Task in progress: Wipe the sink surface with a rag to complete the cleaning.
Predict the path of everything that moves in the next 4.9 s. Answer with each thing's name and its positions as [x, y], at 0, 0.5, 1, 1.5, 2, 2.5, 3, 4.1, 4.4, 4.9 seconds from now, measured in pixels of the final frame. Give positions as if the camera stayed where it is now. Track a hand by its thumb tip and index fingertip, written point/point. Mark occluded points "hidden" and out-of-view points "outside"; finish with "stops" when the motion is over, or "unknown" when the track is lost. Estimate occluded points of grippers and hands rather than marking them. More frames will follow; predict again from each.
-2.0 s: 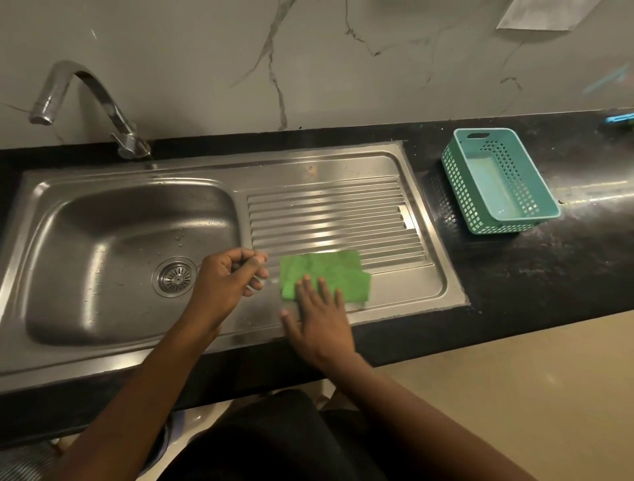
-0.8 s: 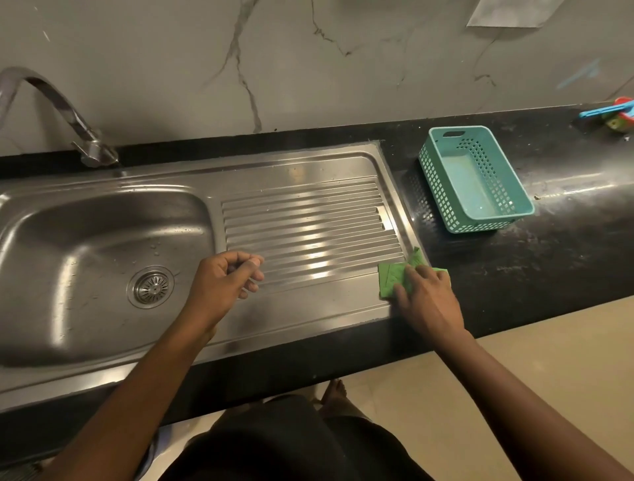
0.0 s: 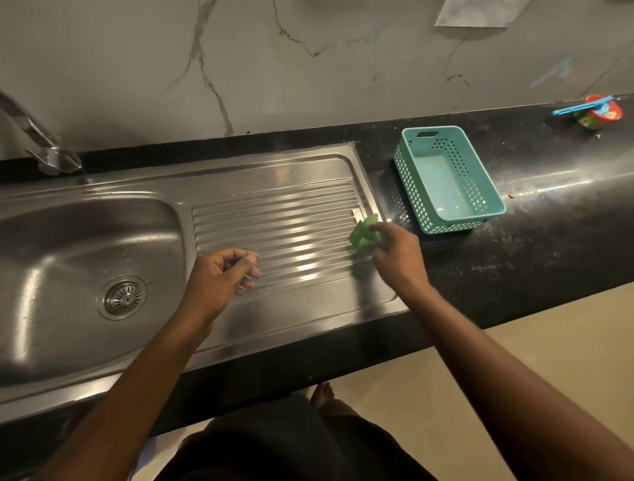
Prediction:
green rag: [368, 234] [377, 277] [229, 319] [384, 286] [169, 332] [177, 245] [173, 260] [186, 248] [286, 237] [202, 251]
left hand: [249, 257]/[257, 257] [241, 257]/[249, 257] [214, 257]/[222, 256] [199, 260]/[206, 259] [132, 277]/[141, 275] [106, 283]/[114, 286] [122, 278]/[129, 280] [151, 255]/[161, 258] [163, 253]/[172, 256] [163, 249]/[173, 251]
right hand: [383, 251]/[372, 228] [378, 298]/[372, 278] [231, 349]/[216, 327] [388, 309]/[382, 285] [173, 357]/[163, 351] [193, 257]/[179, 241] [185, 275]/[166, 269] [195, 276]/[178, 257] [296, 270]/[284, 245] [205, 281]/[191, 257]

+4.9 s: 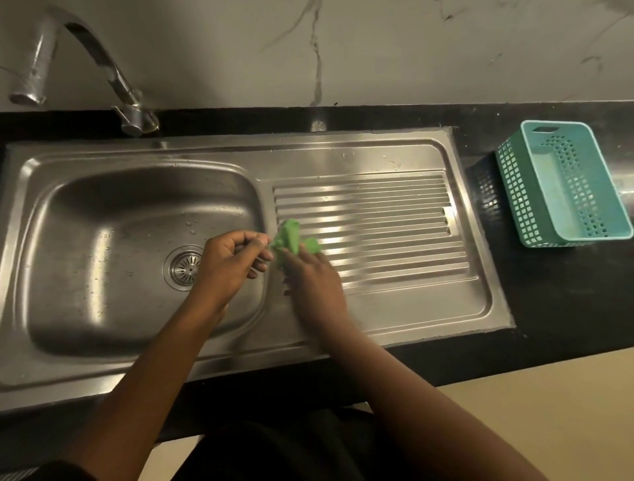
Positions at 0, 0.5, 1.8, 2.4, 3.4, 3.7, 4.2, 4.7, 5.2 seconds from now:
green rag: [292, 241] [404, 234] [433, 186] [402, 179] [407, 178] [262, 192] [420, 165] [306, 159] [415, 149]
left hand: [262, 239]/[269, 241] [268, 239]/[273, 242] [266, 222]/[273, 224] [258, 225]/[266, 227] [256, 228]/[265, 230] [248, 223]/[257, 226] [254, 225]/[263, 227] [245, 234]/[252, 236] [260, 225]/[266, 229]
right hand: [294, 274]/[281, 246] [408, 272]/[398, 243] [451, 194]/[449, 179] [392, 196]/[389, 195] [399, 197]/[394, 197] [271, 226]/[260, 204] [424, 188]/[417, 178] [305, 190]/[296, 172] [418, 178]/[409, 156]

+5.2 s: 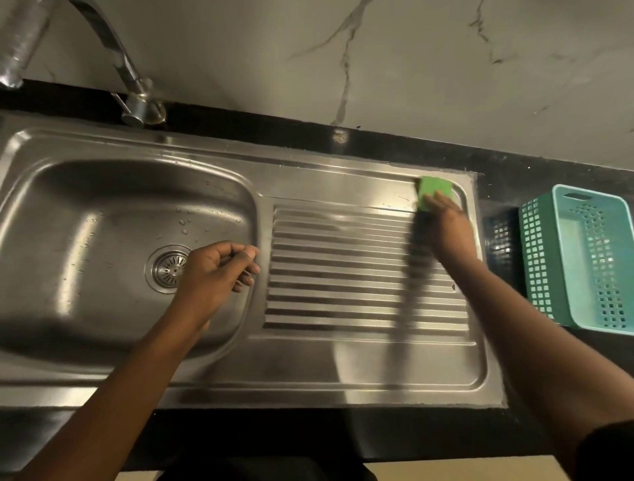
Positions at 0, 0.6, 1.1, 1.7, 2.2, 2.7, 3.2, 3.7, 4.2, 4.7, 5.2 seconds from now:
green rag: [434, 192] [260, 168] [447, 188] [307, 146] [229, 160] [341, 173] [242, 230] [234, 358] [245, 383] outside [77, 387]
left hand: [249, 252]/[257, 256] [229, 248]/[239, 251] [245, 251]/[253, 253] [198, 261]/[207, 261] [163, 257]/[173, 262] [146, 270]/[155, 278] [156, 293]/[163, 301] [151, 316]/[160, 320] [16, 372]/[31, 368] outside outside
right hand: [432, 223]/[427, 198] [252, 198]/[249, 178] [456, 211]/[447, 190] [302, 175]/[298, 155] [248, 189]/[234, 167] [330, 185]/[337, 180] [267, 260]/[246, 238] [252, 390]/[228, 372] [259, 412]/[238, 396] outside [109, 400]/[63, 397]

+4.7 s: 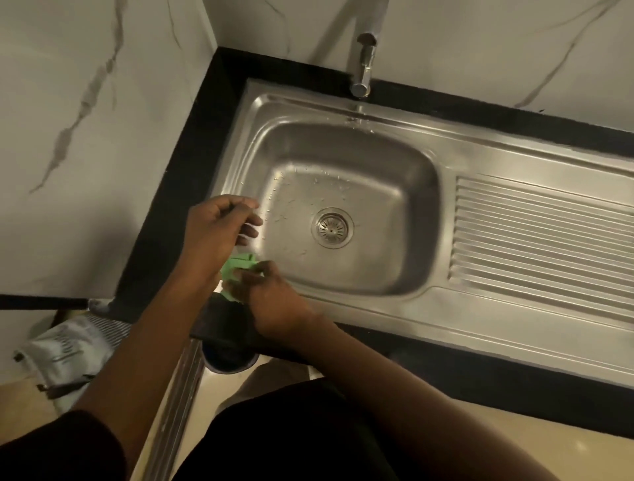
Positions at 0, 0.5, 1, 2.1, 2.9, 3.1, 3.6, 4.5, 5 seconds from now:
green rag: [239, 273] [321, 296] [195, 259] [217, 292] [269, 91] [247, 88] [386, 123] [271, 106] [424, 141]
left hand: [251, 206]/[259, 205] [212, 191]/[217, 192] [176, 194]/[182, 193] [186, 177]/[194, 176] [204, 164]/[212, 163] [217, 167]/[225, 168] [243, 172]/[250, 172] [236, 176]/[244, 179] [253, 178]/[262, 178]
right hand: [245, 307]/[232, 282] [342, 311]/[315, 300] [223, 273]/[199, 268] [251, 303]/[235, 301] [290, 121]/[268, 101] [276, 117]/[249, 96] [408, 160]/[387, 130] [289, 132]/[274, 114] [433, 170]/[429, 154]

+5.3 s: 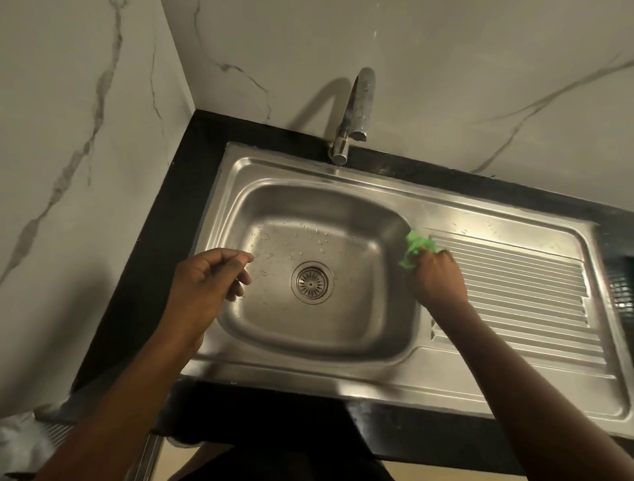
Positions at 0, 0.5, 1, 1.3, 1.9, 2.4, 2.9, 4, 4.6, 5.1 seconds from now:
green rag: [418, 248] [412, 184] [235, 151] [219, 191] [217, 355] [381, 371] [522, 412] outside outside outside
left hand: [243, 257]/[253, 256] [239, 271]/[249, 271] [199, 274]/[208, 273] [168, 272]/[179, 271] [207, 279]/[219, 277] [319, 329]/[333, 331] [422, 405]/[433, 412] outside outside outside
right hand: [417, 269]/[421, 273] [407, 204]/[411, 189] [237, 174]/[235, 159] [238, 213]/[220, 194] [255, 363]/[234, 359] [406, 393]/[384, 375] [541, 427]/[516, 396] outside outside outside

